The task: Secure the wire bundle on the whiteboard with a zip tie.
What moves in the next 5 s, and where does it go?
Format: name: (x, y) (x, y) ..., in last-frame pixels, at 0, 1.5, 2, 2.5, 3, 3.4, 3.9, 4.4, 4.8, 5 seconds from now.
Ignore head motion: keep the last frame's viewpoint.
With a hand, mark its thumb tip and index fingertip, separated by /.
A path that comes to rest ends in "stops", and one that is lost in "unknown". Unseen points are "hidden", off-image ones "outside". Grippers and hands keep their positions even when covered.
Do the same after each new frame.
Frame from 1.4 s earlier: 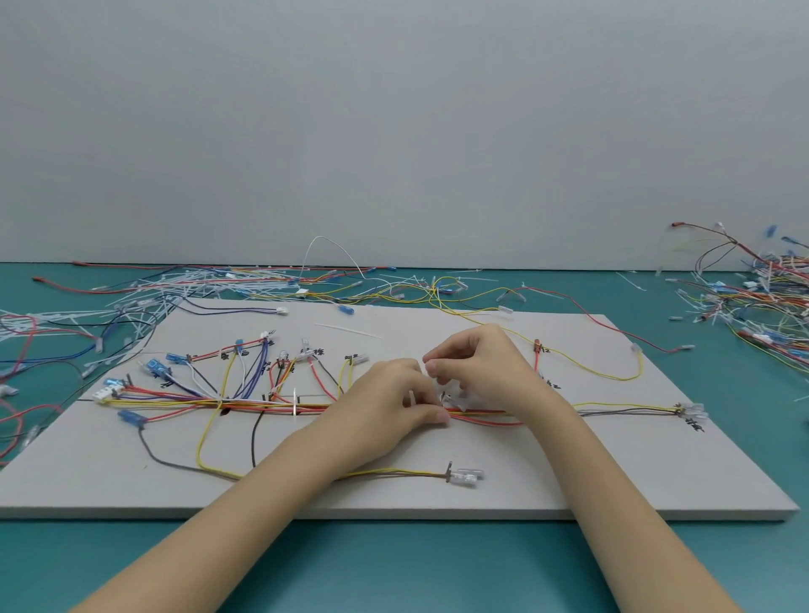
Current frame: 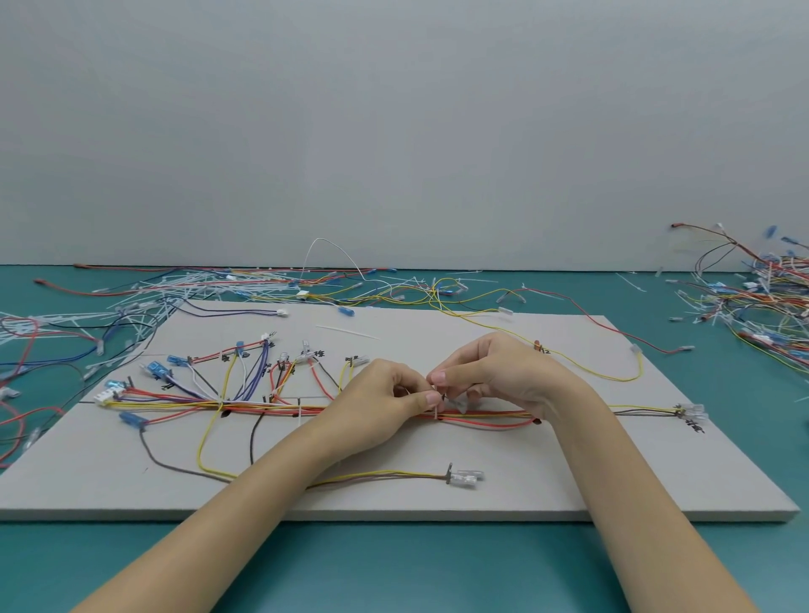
white zip tie: (436, 404) (434, 405) (434, 407) (433, 410) (432, 409) (433, 406) (440, 396) (441, 381) (432, 381) (432, 381)
left hand: (437, 393)/(437, 411) (441, 386)/(445, 412) (439, 389)/(439, 413) (443, 394)/(432, 401) (444, 390)/(441, 398) (442, 391)/(441, 392) (447, 396)/(444, 392) (445, 411)/(440, 412) (433, 398)/(434, 394) (361, 324)/(375, 326)
right hand: (434, 381)/(431, 386) (431, 379)/(429, 387) (432, 390)/(426, 382) (435, 390)/(433, 394) (435, 383)/(439, 392) (434, 379)/(439, 388) (437, 368)/(442, 376) (437, 343)/(439, 355) (460, 316)/(450, 328) (468, 323)/(459, 331)

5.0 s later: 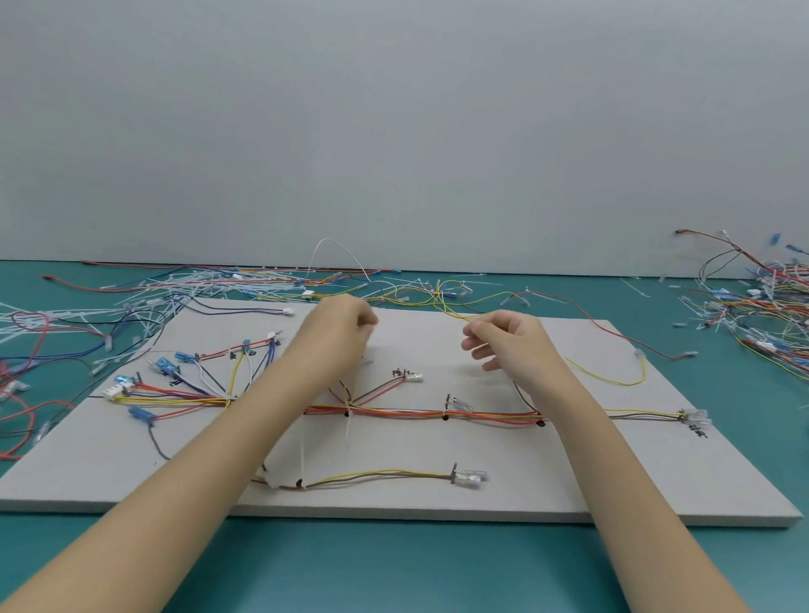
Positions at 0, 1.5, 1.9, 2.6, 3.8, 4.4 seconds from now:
white zip tie: hidden (428, 320) (420, 310) (416, 334) (498, 356) hidden
left hand: (366, 324)/(381, 326) (421, 333)/(423, 330) (396, 309)/(397, 304) (415, 325)/(419, 320) (455, 397)/(448, 404) (452, 387)/(447, 392)
right hand: (473, 325)/(464, 332) (450, 309)/(443, 313) (440, 322)/(438, 330) (411, 351)/(407, 348) (506, 349)/(514, 354) (506, 342)/(517, 352)

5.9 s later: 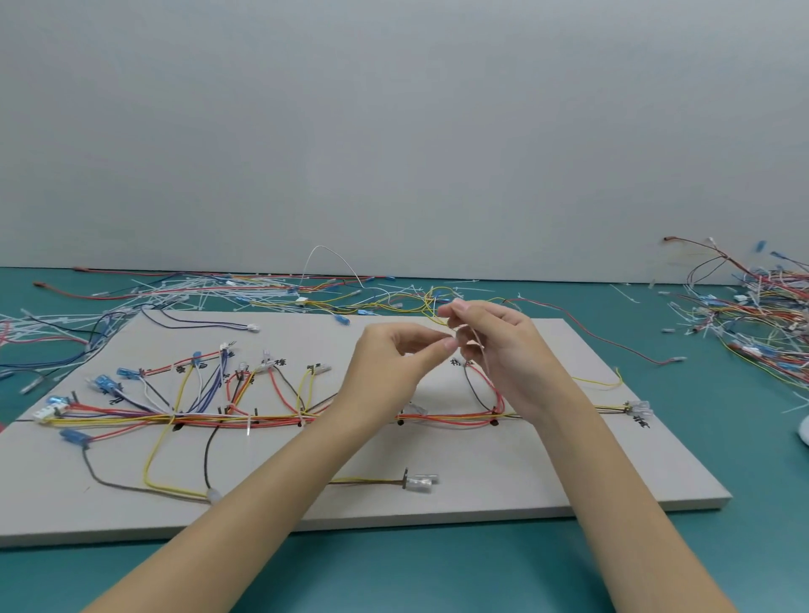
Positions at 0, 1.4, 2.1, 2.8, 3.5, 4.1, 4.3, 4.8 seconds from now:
white zip tie: (465, 331) (504, 335) (480, 370) (479, 382) (499, 339) (479, 380) (481, 384) (485, 395)
left hand: (454, 339)/(460, 337) (486, 416)/(473, 404) (472, 402)/(463, 398) (477, 407)/(486, 409) (468, 399)/(481, 383) (470, 398)/(477, 385) (477, 409)/(495, 409) (505, 453)/(499, 426)
right hand: (452, 303)/(435, 315) (519, 314)/(514, 320) (486, 350)/(482, 354) (482, 375)/(479, 380) (520, 318)/(512, 318) (483, 372)/(480, 377) (483, 379)/(481, 384) (481, 379)/(482, 385)

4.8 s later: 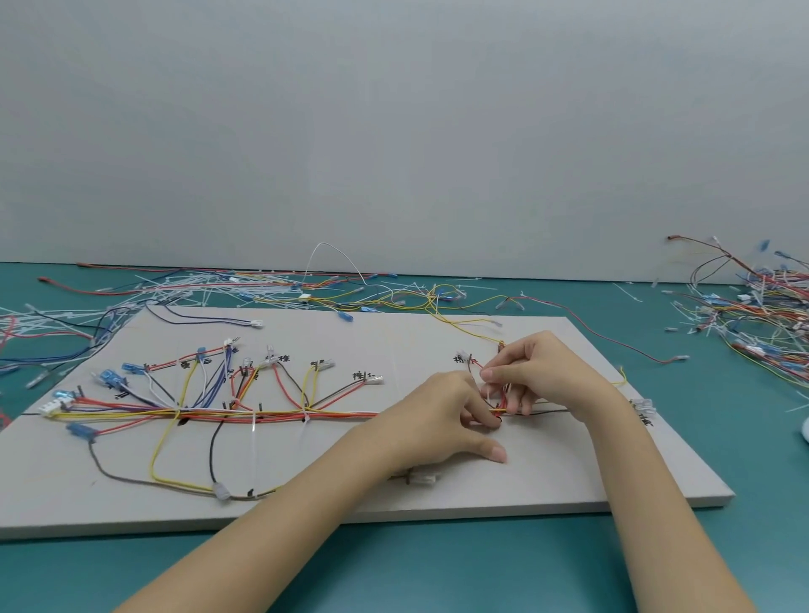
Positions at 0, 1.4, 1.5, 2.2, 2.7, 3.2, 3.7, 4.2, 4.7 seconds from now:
left hand: (508, 450)/(502, 423) (503, 373)/(505, 388) (496, 366)/(500, 381) (505, 385)/(508, 391) (501, 389)/(483, 370) (495, 388)/(473, 371) (495, 388)/(472, 371) (494, 388)/(469, 372) (503, 389)/(500, 378)
right hand: (484, 376)/(485, 382) (492, 384)/(493, 389) (491, 384)/(498, 389) (495, 381)/(491, 384) (494, 381)/(491, 387) (495, 382)/(493, 387) (491, 383)/(489, 389) (490, 382)/(490, 387) (492, 378)/(500, 391)

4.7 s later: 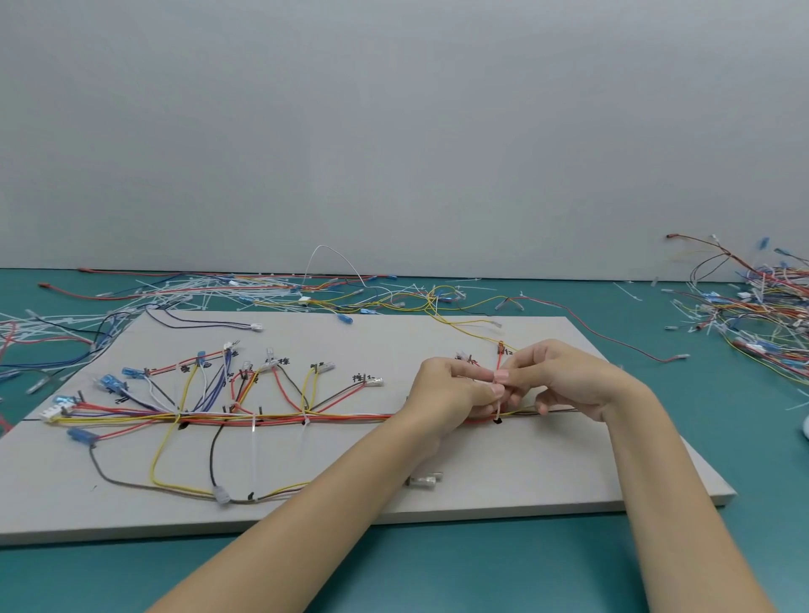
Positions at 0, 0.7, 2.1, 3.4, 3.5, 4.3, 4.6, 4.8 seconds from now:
white zip tie: (498, 398) (500, 376) (494, 389) (490, 386) (489, 387) (496, 370) stops
left hand: (502, 390)/(499, 378) (492, 397)/(497, 410) (499, 406)/(489, 404) (499, 405)/(491, 400) (499, 405)/(490, 398) (495, 381)/(491, 380) (500, 378)/(497, 374) (502, 391)/(502, 374)
right hand: (491, 379)/(499, 392) (496, 344)/(501, 357) (474, 362)/(497, 384) (558, 384)/(569, 396) (568, 375)/(570, 384) (506, 371)/(506, 373) (505, 369)/(509, 374) (501, 356)/(502, 366)

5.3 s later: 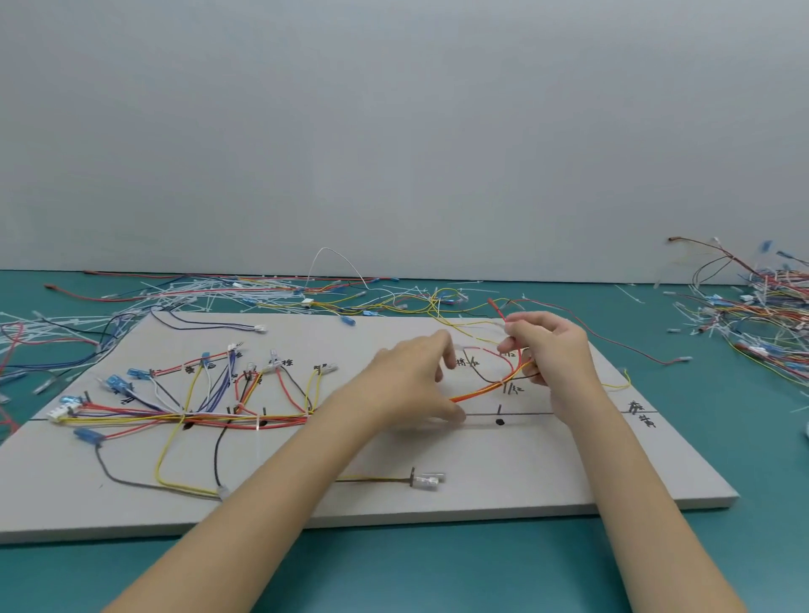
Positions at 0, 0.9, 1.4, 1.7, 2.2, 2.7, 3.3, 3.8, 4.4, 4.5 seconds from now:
multicolored wire bundle: (307, 418) (308, 419) (305, 417) (351, 391) (315, 409) (316, 410) (398, 415) (403, 419) (394, 418) (393, 418)
large white board: (359, 411) (359, 411) (359, 411) (359, 411) (359, 411) (359, 410) (440, 415) (452, 414) stops
left hand: (470, 410)/(454, 366) (411, 409)/(399, 411) (400, 385)/(394, 395) (401, 379)/(388, 374) (307, 423)/(295, 416) (315, 422)/(297, 418) (400, 426)/(379, 417) (338, 400)/(313, 364) (318, 424)/(320, 417) (319, 422)/(319, 418)
right hand: (508, 326)/(504, 320) (474, 340)/(501, 304) (399, 410)/(407, 404) (426, 376)/(411, 378) (399, 407)/(414, 406) (404, 407)/(415, 407) (491, 418)/(500, 415) (419, 414)/(424, 323) (393, 415)/(385, 412) (397, 414)/(386, 413)

